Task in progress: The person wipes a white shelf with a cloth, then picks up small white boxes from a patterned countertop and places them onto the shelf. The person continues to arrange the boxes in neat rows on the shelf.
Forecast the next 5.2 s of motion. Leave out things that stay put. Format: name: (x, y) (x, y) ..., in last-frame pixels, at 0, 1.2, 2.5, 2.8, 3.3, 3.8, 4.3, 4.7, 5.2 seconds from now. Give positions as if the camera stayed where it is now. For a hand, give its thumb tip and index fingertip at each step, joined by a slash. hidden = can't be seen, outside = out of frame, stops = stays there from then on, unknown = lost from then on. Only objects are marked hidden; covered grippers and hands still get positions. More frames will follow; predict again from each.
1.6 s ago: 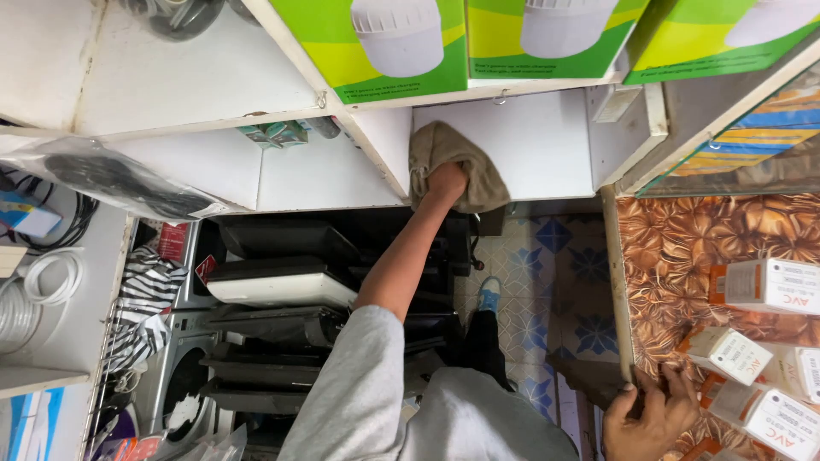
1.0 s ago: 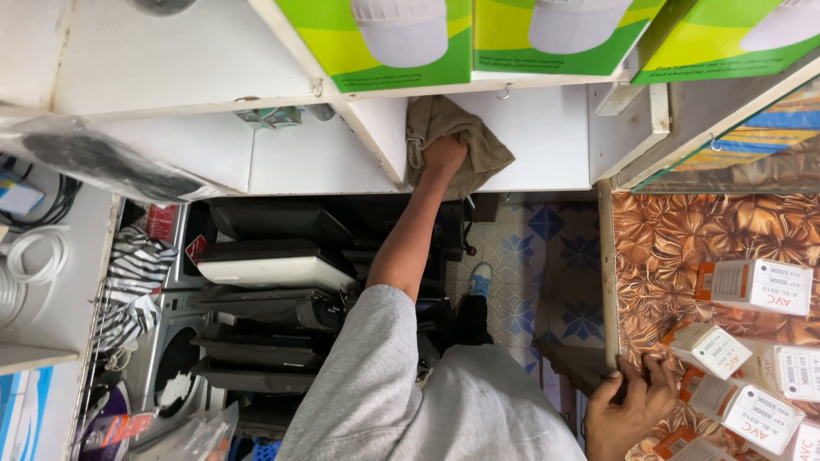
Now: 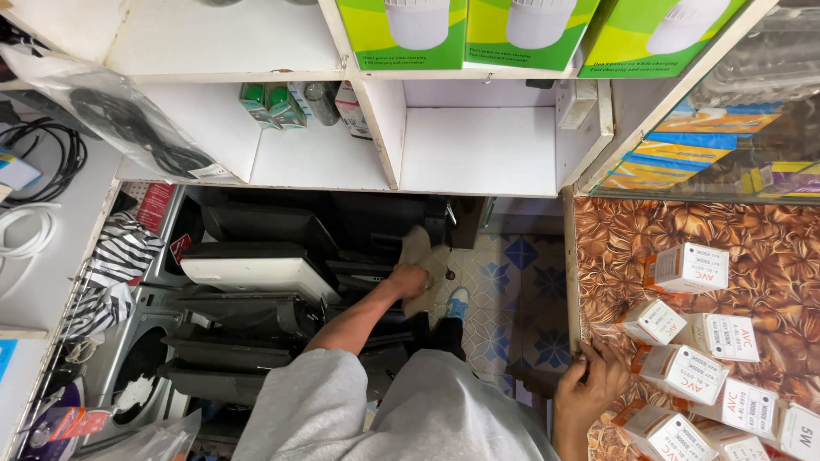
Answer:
olive-brown cloth: (422, 266) (439, 168) (441, 173) (438, 162) (505, 157) (524, 165) (517, 165) (512, 160) (433, 156)
left hand: (422, 278)/(421, 281) (450, 149)/(426, 129) (462, 164)/(449, 138) (452, 144)/(434, 122) (522, 131)/(507, 114) (545, 153)/(553, 128) (547, 147)/(545, 126) (537, 142)/(532, 121) (448, 135)/(436, 113)
right hand: (587, 358)/(581, 341) (589, 351)/(583, 339) (588, 349)/(581, 336) (584, 341)/(579, 330) (582, 339)/(577, 327) (583, 343)/(580, 330) (583, 342)/(575, 327) (585, 344)/(581, 330) (587, 348)/(581, 333)

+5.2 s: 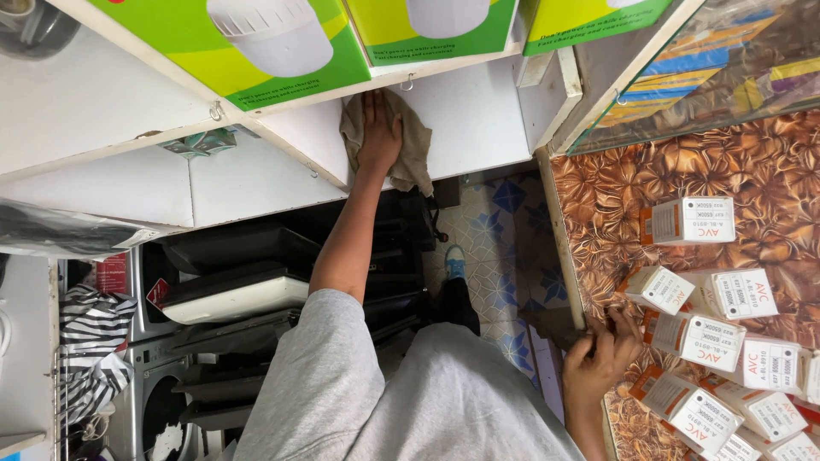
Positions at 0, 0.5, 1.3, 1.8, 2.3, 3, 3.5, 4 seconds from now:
olive-brown cloth: (388, 141) (388, 149) (489, 149) (501, 197) (451, 143) (382, 125) (385, 151) (450, 108)
left hand: (398, 114)/(378, 90) (403, 131)/(378, 104) (517, 135)/(515, 103) (516, 200)/(514, 206) (444, 121)/(451, 101) (410, 115)/(396, 87) (407, 140)/(388, 112) (476, 101)/(457, 71)
right hand: (599, 333)/(589, 317) (593, 325)/(585, 309) (596, 323)/(592, 309) (597, 329)/(592, 313) (598, 333)/(591, 317) (593, 332)/(588, 317) (590, 330)/(584, 316) (584, 321)/(580, 307)

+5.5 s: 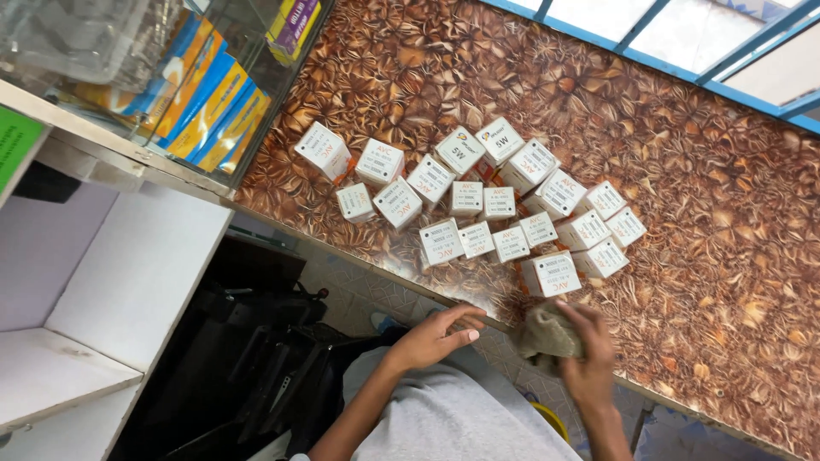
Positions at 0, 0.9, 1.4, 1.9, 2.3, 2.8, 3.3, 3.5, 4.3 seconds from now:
olive-brown cloth: (551, 333) (646, 294) stops
small white bulb box: (355, 202) (355, 202) (355, 202) (352, 197) (344, 203) (348, 242) (353, 269) (362, 265) (374, 257)
small white bulb box: (475, 239) (475, 239) (475, 239) (475, 239) (475, 239) (475, 239) (475, 239) (462, 240) (403, 253)
white AVC bulb box: (441, 242) (441, 242) (441, 242) (441, 242) (441, 242) (435, 239) (409, 215) stops
left hand: (476, 332)/(487, 317) (332, 264)/(345, 286) (334, 250)/(349, 263) (362, 208)/(335, 178) (341, 215)/(323, 180) (340, 258)/(320, 216) (343, 285)/(332, 245) (353, 275)/(353, 240) (373, 264)/(387, 236)
right hand: (563, 337)/(564, 304) (462, 299)/(451, 270) (462, 284)/(457, 279) (481, 283)/(471, 269) (541, 273)/(548, 254) (447, 267)/(431, 221) (413, 241)/(416, 206) (458, 263)/(457, 219) (403, 273)/(397, 249)

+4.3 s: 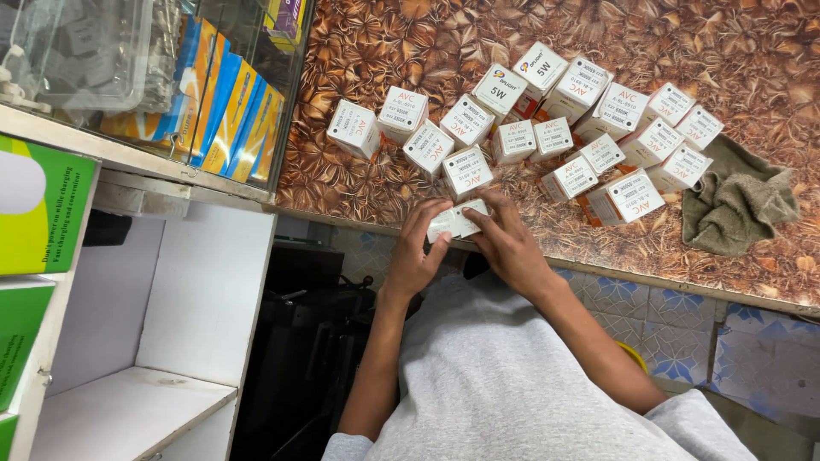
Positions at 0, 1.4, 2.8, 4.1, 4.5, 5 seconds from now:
small white bulb box: (470, 216) (472, 220) (488, 221) stops
small white bulb box: (570, 179) (525, 206) (521, 212) stops
small white bulb box: (600, 155) (600, 155) (600, 155) (558, 196) (554, 199) (544, 192)
left hand: (447, 233)/(454, 201) (471, 240)/(460, 206) (505, 251)/(483, 199) (505, 243)/(490, 199) (506, 243)/(492, 200) (514, 248)/(500, 193)
right hand: (474, 237)/(465, 213) (530, 226)/(512, 177) (555, 226)/(531, 176) (587, 202)/(540, 185) (534, 231)/(534, 178) (515, 239)/(514, 191)

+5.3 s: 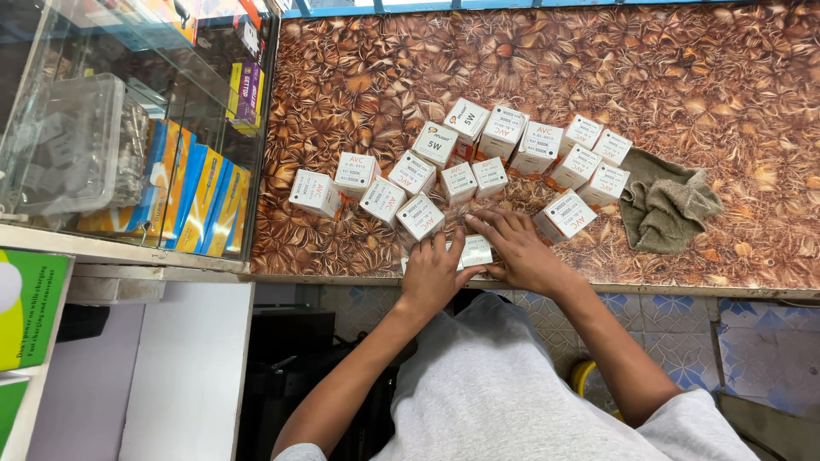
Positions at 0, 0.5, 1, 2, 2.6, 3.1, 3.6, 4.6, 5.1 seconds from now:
small white bulb box: (410, 265) (403, 269) hidden hidden hidden outside outside stops
small white bulb box: (451, 254) (446, 261) (320, 334) hidden hidden (130, 423) hidden hidden (106, 432)
small white bulb box: (475, 251) (473, 259) (344, 317) (125, 395) (122, 391) (139, 387) (146, 389) (129, 393) (115, 399)
left hand: (482, 272)/(458, 231) (481, 276)/(459, 241) (350, 340)/(316, 316) (136, 384)/(99, 413) (139, 391)/(88, 419) (160, 423)/(143, 430) (157, 392)/(144, 396) (130, 380)/(89, 405) (273, 294)/(276, 302)
right hand: (483, 271)/(466, 225) (503, 258)/(469, 232) (502, 244)/(487, 216) (459, 233)/(443, 228) (475, 224)/(460, 219) (476, 204)/(465, 199) (474, 212)/(461, 209) (473, 224)/(459, 220) (472, 223)/(461, 214)

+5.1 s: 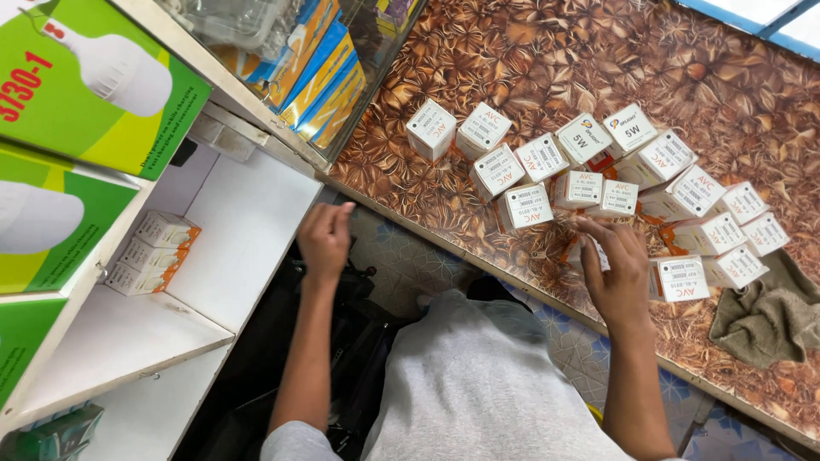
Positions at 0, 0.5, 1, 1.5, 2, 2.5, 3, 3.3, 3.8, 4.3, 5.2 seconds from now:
white AVC bulb box: (430, 128) (430, 128) (430, 128) (425, 120) (446, 195) (421, 214) (230, 281) (199, 244) (207, 226) (202, 219) (194, 204)
white AVC bulb box: (497, 172) (502, 167) (477, 200) (480, 202) (486, 197) (462, 206) (253, 251) (218, 216) (227, 196) (223, 190) (216, 178)
white AVC bulb box: (525, 207) (530, 204) (522, 205) (522, 204) (527, 200) (503, 202) (279, 225) (237, 192) (249, 172) (244, 166) (235, 155)
left hand: (344, 204)/(343, 213) (508, 190)/(487, 156) (470, 224)/(463, 181) (432, 141)/(409, 99) (462, 220)/(428, 159) (456, 242)/(398, 201) (270, 272)/(214, 283) (237, 230)/(188, 248) (245, 204)/(198, 227) (236, 204)/(200, 223) (268, 194)/(248, 187)
right hand: (585, 236)/(578, 222) (507, 231)/(542, 191) (505, 234)/(533, 196) (501, 237)/(529, 196) (506, 233)/(554, 190) (493, 231)/(526, 195) (297, 251)/(296, 206) (260, 210)/(256, 171) (266, 196)/(270, 157) (245, 178)/(248, 148) (455, 257)/(445, 246)

